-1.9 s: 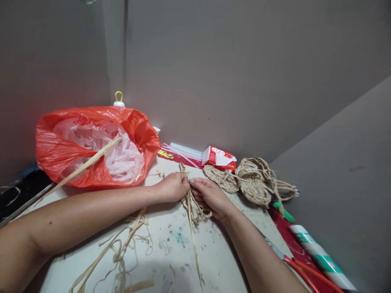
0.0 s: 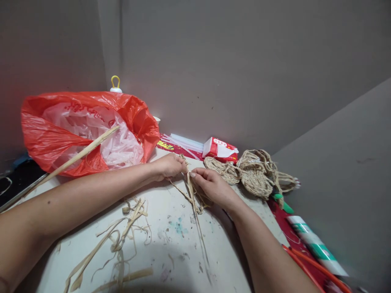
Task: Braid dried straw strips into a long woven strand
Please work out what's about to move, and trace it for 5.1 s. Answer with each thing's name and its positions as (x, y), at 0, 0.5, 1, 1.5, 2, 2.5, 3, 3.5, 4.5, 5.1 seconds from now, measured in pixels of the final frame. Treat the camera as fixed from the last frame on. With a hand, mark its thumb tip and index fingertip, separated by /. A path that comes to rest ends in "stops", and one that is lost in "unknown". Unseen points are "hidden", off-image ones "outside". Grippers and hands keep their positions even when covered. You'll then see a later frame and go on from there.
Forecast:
partly braided straw strand: (192, 189) (189, 191) (185, 171) (185, 168) (189, 186) (175, 183) (184, 188) (187, 189) (192, 200) (189, 186)
left hand: (189, 171)/(185, 172) (188, 174)/(185, 174) (190, 171)/(184, 170) (189, 173)/(188, 174) (185, 168)/(182, 169) (186, 172)/(184, 173) (185, 174)/(186, 176) (182, 174)/(184, 177) (196, 182)/(190, 188) (186, 172)/(182, 177)
right hand: (189, 173)/(192, 183) (189, 174)/(188, 183) (191, 181)/(190, 184) (190, 187)/(185, 184) (205, 159)/(201, 166) (185, 168)/(187, 178) (187, 171)/(190, 181) (186, 173)/(188, 179) (186, 173)/(194, 180) (187, 173)/(192, 179)

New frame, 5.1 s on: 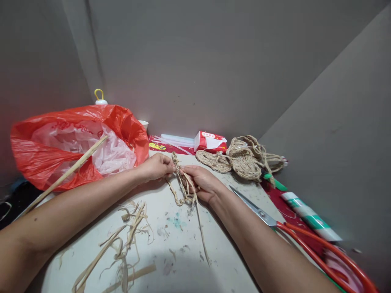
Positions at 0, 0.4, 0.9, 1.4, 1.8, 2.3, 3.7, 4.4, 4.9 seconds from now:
long wide straw strip: (68, 173) (60, 177) (47, 184) (33, 192) (123, 201) (123, 221) stops
flat tapered straw strip: hidden hidden hidden hidden hidden (81, 184) (111, 203) (173, 202) (172, 207)
left hand: (179, 170)/(175, 175) (177, 128)/(169, 138) (95, 146)/(94, 149) (85, 148)/(89, 144) (124, 166)/(121, 167) (100, 150)/(94, 152) (137, 168)/(132, 171) (180, 167)/(177, 168) (183, 168)/(179, 170)

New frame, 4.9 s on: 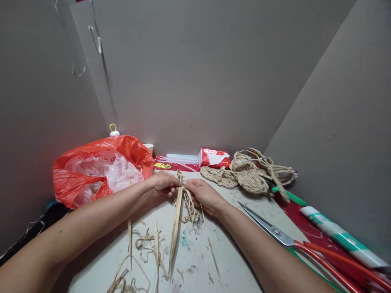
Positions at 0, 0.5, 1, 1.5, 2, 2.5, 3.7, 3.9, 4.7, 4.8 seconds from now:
flat tapered straw strip: (177, 224) (182, 226) (183, 227) (172, 183) (182, 228) (183, 230) (154, 222) (152, 224) (178, 234) (182, 234)
thin straw sliver: hidden hidden hidden (164, 155) (79, 160) (82, 204) stops
left hand: (184, 185)/(181, 187) (180, 186)/(181, 189) (181, 186)/(179, 188) (167, 161)/(164, 163) (99, 139)/(98, 144) (190, 194)/(184, 188) (181, 184)/(182, 187) (179, 183)/(180, 185) (183, 189)/(180, 183) (183, 189)/(182, 183)
right hand: (179, 182)/(185, 191) (179, 183)/(184, 192) (179, 186)/(187, 193) (183, 189)/(186, 194) (182, 188)/(188, 193) (180, 186)/(188, 193) stops

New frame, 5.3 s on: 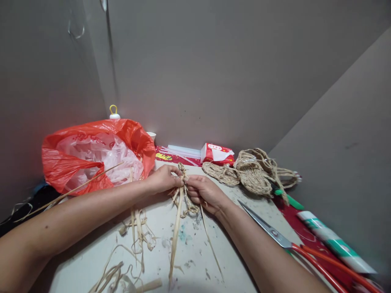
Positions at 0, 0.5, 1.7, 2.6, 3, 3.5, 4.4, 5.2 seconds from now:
flat tapered straw strip: (177, 226) (163, 213) (148, 225) (157, 209) (167, 219) (147, 212) (151, 210) (153, 223)
left hand: (187, 182)/(185, 179) (182, 180)/(185, 180) (182, 184)/(186, 183) (186, 181)/(187, 183) (180, 178)/(182, 185) (182, 179)/(181, 183) (181, 186)/(178, 186) (180, 184)/(175, 188)

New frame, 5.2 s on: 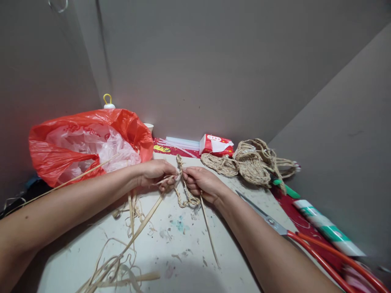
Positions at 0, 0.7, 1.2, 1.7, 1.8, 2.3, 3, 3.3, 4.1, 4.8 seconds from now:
flat tapered straw strip: (150, 215) (152, 212) (154, 211) (152, 214) (145, 223) (137, 206) (154, 222) (146, 218) (166, 217) (166, 212)
left hand: (178, 176)/(172, 179) (181, 176)/(177, 177) (176, 175)/(177, 178) (171, 173)/(172, 175) (172, 186)/(168, 188) (156, 183)/(159, 181) (174, 179)/(172, 183) (174, 176)/(175, 180) (182, 176)/(178, 176) (180, 176)/(175, 173)

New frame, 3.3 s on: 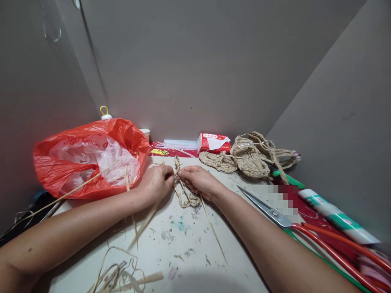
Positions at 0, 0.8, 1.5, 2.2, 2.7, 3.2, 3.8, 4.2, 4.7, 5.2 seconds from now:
flat tapered straw strip: (147, 221) (167, 219) (166, 214) (169, 213) (165, 216) (154, 220) (157, 210) (150, 211) (145, 209) (143, 211)
left hand: (171, 177)/(173, 182) (180, 177)/(175, 177) (178, 178)/(172, 175) (177, 174)/(174, 173) (177, 175)/(175, 175) (178, 177)/(180, 176) (178, 171)/(180, 173) (180, 175)/(177, 176) (177, 177)/(176, 179) (181, 179)/(177, 182)
right hand: (177, 173)/(182, 178) (177, 172)/(185, 178) (176, 172)/(184, 181) (177, 171)/(186, 179) (179, 175)/(182, 179) (179, 175)/(186, 177) (179, 174)/(186, 176) (178, 177)/(185, 179) (177, 180)/(185, 184) (182, 179)/(185, 186)

